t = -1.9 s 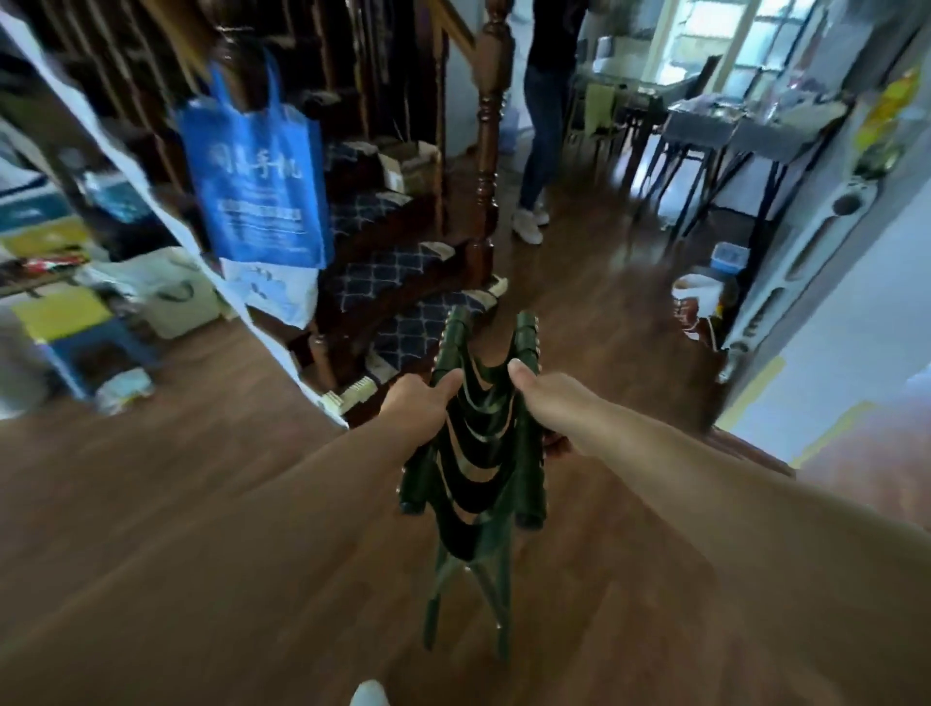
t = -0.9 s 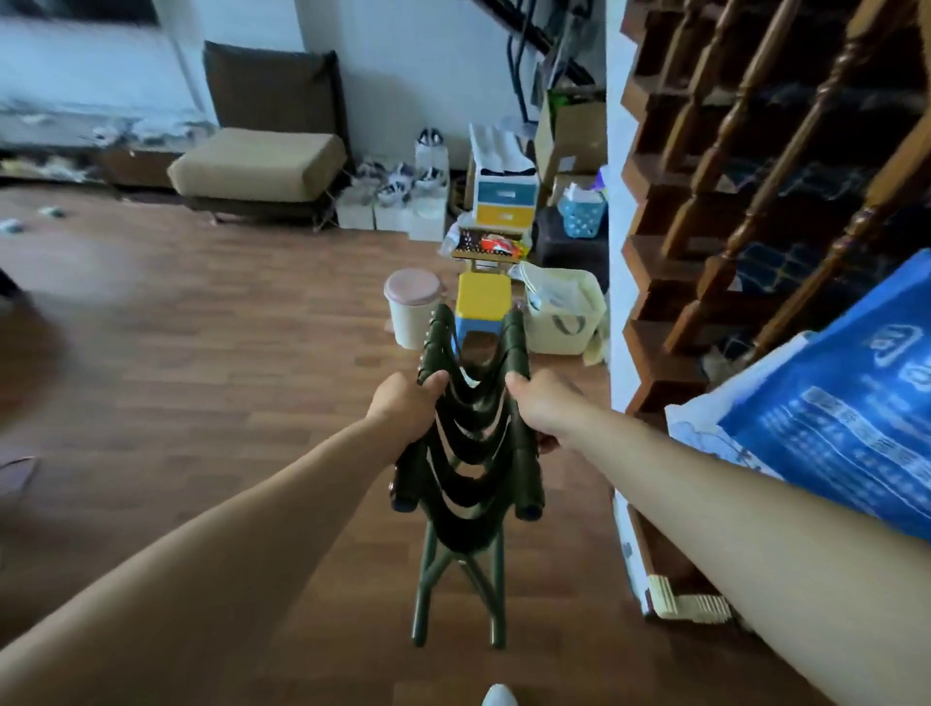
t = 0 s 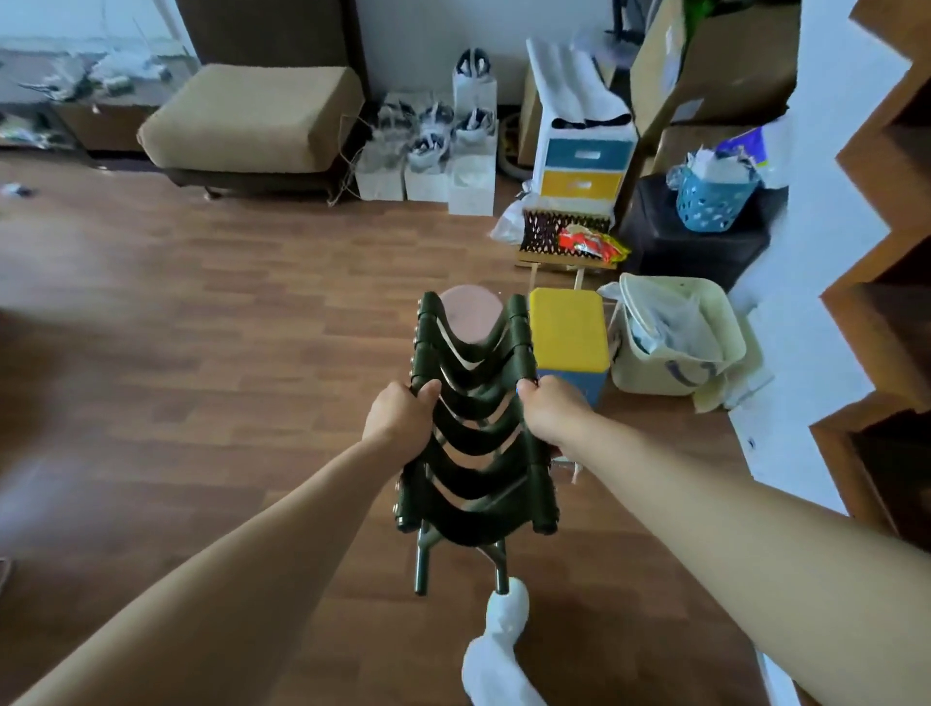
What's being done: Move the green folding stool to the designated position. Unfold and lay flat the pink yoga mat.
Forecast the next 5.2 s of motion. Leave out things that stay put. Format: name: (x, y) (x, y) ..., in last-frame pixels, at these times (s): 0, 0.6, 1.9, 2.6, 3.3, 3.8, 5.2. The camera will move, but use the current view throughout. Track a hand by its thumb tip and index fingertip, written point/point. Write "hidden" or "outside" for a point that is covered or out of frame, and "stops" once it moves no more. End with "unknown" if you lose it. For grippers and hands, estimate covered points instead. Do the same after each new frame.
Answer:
green folding stool: (474, 429) (459, 391) (465, 403) (470, 386) (470, 386) hidden hidden
left hand: (431, 376)/(419, 408) (431, 370)/(423, 388) (457, 382)/(454, 371) (477, 290)/(478, 285) (689, 189)/(704, 182) unknown
right hand: (528, 375)/(536, 392) (488, 368)/(490, 378) (482, 385)/(491, 377) (508, 307)/(521, 302) (765, 234)/(758, 241) unknown

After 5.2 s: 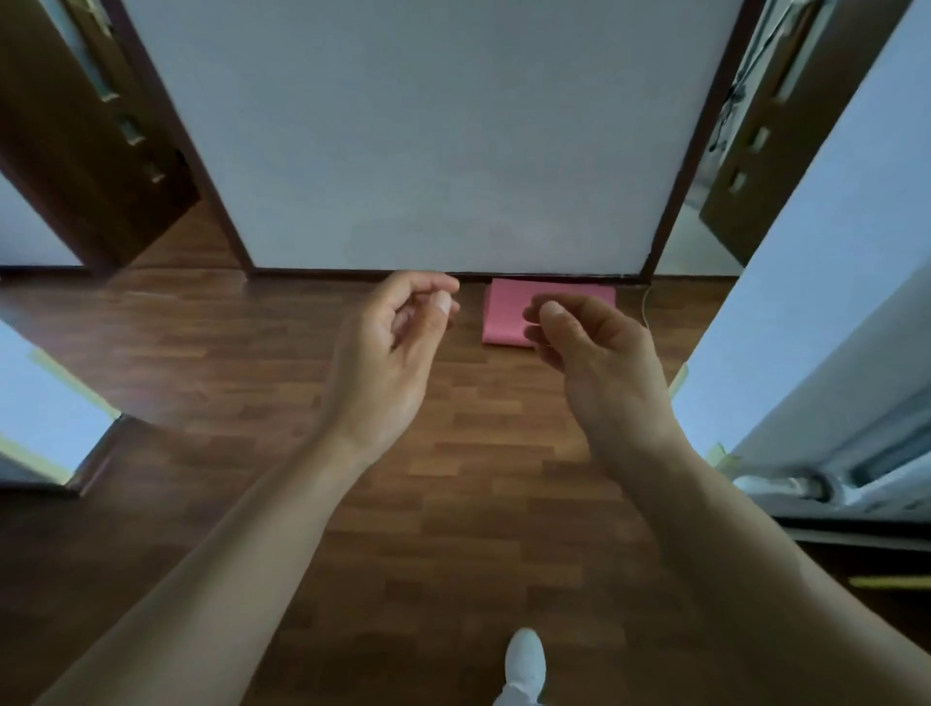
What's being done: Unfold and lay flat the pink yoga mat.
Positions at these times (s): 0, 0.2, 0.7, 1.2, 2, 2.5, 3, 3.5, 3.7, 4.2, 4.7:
pink yoga mat: (541, 311) (541, 311) (541, 311) (541, 311) (541, 311) (548, 315) (544, 315) (483, 316) (465, 316) (454, 317) (440, 316)
left hand: (443, 295)/(459, 286) (480, 197)/(491, 195) (498, 129)/(505, 128) (526, 120)/(532, 119) (514, 294)/(514, 289) (514, 340)/(521, 326) (504, 336)/(515, 335) (444, 342)/(458, 337) (424, 341)/(439, 336) (430, 347)/(438, 335) (420, 343)/(434, 335)
right hand: (548, 306)/(529, 297) (563, 213)/(548, 211) (553, 133)/(544, 139) (555, 128)/(550, 130) (531, 297)/(536, 290) (545, 346)/(545, 329) (547, 343)/(536, 333) (487, 344)/(475, 335) (468, 344)/(455, 335) (463, 346)/(453, 336) (456, 343)/(449, 336)

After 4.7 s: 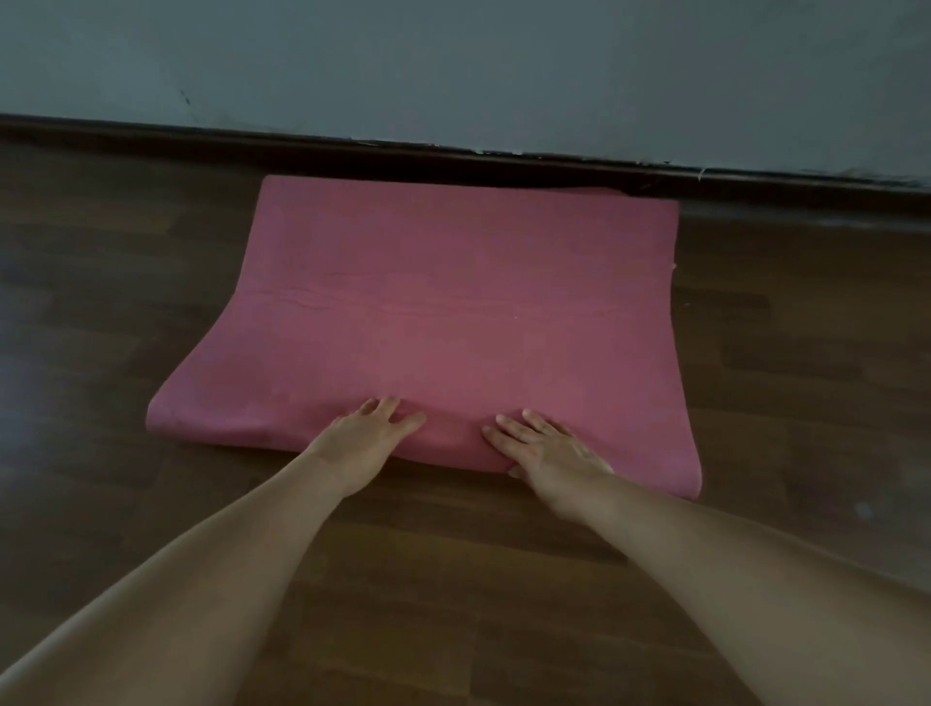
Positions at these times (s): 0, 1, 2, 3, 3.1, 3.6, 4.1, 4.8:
pink yoga mat: (451, 328) (377, 306) (449, 292) (406, 285) (391, 284) (387, 292) (372, 285) (373, 309)
left hand: (366, 437)/(425, 401) (359, 396)/(387, 360) (540, 314)/(524, 266) (547, 356)/(530, 299) (532, 356)/(509, 303) (547, 298)/(511, 273) (546, 184)/(494, 204) (439, 387)/(431, 354)
right hand: (509, 456)/(482, 415) (459, 407)/(455, 355) (552, 274)/(524, 238) (549, 268)/(513, 245) (538, 268)/(502, 246) (498, 219)/(503, 197) (431, 202)/(444, 209) (537, 352)/(438, 325)

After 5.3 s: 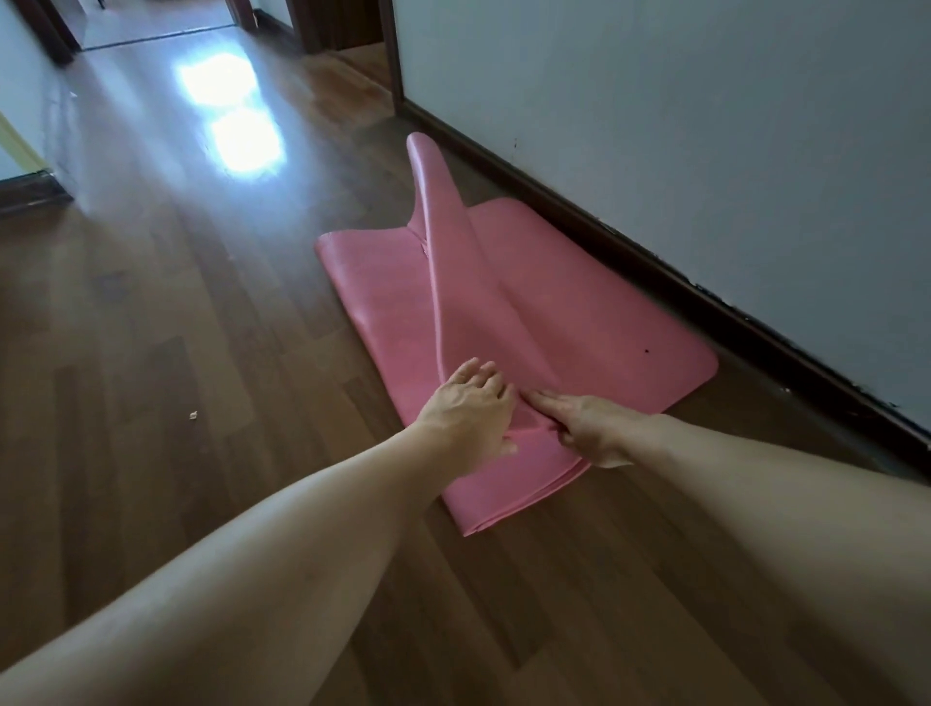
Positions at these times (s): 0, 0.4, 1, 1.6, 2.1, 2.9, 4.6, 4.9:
pink yoga mat: (495, 338) (489, 339) (426, 337) (330, 368) (327, 396) (327, 396) (362, 354) (360, 343)
left hand: (516, 433)/(505, 377) (465, 380)/(463, 389) (304, 385)/(321, 374) (39, 545)/(128, 441) (50, 618)/(142, 546) (358, 495)/(366, 446) (458, 429)/(489, 378) (448, 350)/(485, 301)
right hand: (558, 424)/(520, 382) (552, 423)/(509, 370) (386, 410)/(358, 355) (217, 549)/(169, 457) (227, 556)/(208, 494) (440, 515)/(420, 458) (574, 332)/(579, 334) (560, 324)/(554, 312)

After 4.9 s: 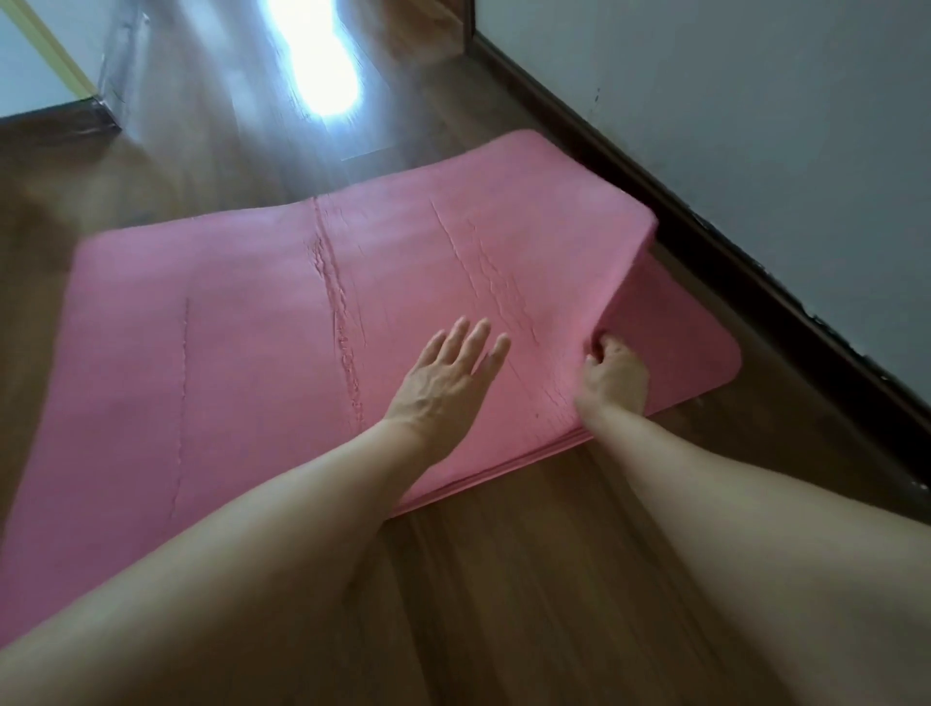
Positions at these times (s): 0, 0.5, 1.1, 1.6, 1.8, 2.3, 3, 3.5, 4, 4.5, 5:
pink yoga mat: (356, 342) (370, 327) (379, 348) (377, 345) (366, 350) (297, 353) (260, 385) (332, 372) (332, 372) (330, 371) (294, 377)
left hand: (450, 375)/(506, 318) (448, 319)/(468, 284) (351, 302)/(334, 270) (286, 296)/(295, 291) (188, 251)/(190, 242) outside outside outside/(18, 450) (250, 442)/(258, 385) (259, 451)/(257, 386) (189, 429)/(182, 353)
right hand: (607, 354)/(602, 335) (532, 395)/(509, 370) (430, 381)/(432, 345) (377, 352)/(424, 320) (336, 333)/(390, 298) (121, 347)/(211, 289) outside (84, 483)/(155, 429) (334, 393)/(368, 406) (305, 357)/(325, 386) (212, 344)/(231, 335)

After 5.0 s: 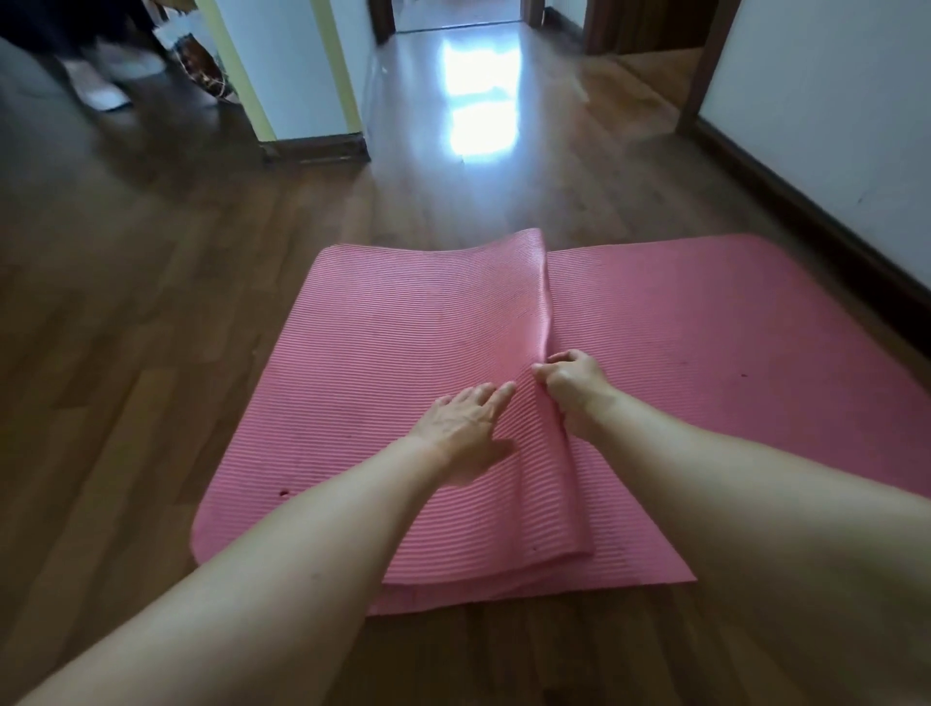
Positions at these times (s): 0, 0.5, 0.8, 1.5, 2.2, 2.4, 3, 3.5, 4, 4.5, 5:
pink yoga mat: (560, 408) (556, 408) (552, 409) (429, 430) (337, 422) (345, 409) (411, 428) (440, 411) stops
left hand: (519, 439)/(514, 370) (511, 412)/(488, 354) (534, 400)/(478, 340) (153, 354)/(148, 303) outside (120, 442)/(127, 397) (191, 530)/(210, 468) (285, 493)/(282, 447) (444, 512)/(441, 453) (471, 482)/(463, 425) (305, 467)/(281, 420)
right hand: (530, 366)/(537, 361) (512, 351)/(515, 332) (504, 328)/(498, 328) (189, 289)/(214, 299) (31, 390)/(71, 397) (83, 392)/(107, 400) (185, 451)/(235, 440) (277, 473)/(315, 446) (482, 494)/(508, 440) (512, 456)/(525, 410) (338, 464)/(356, 413)

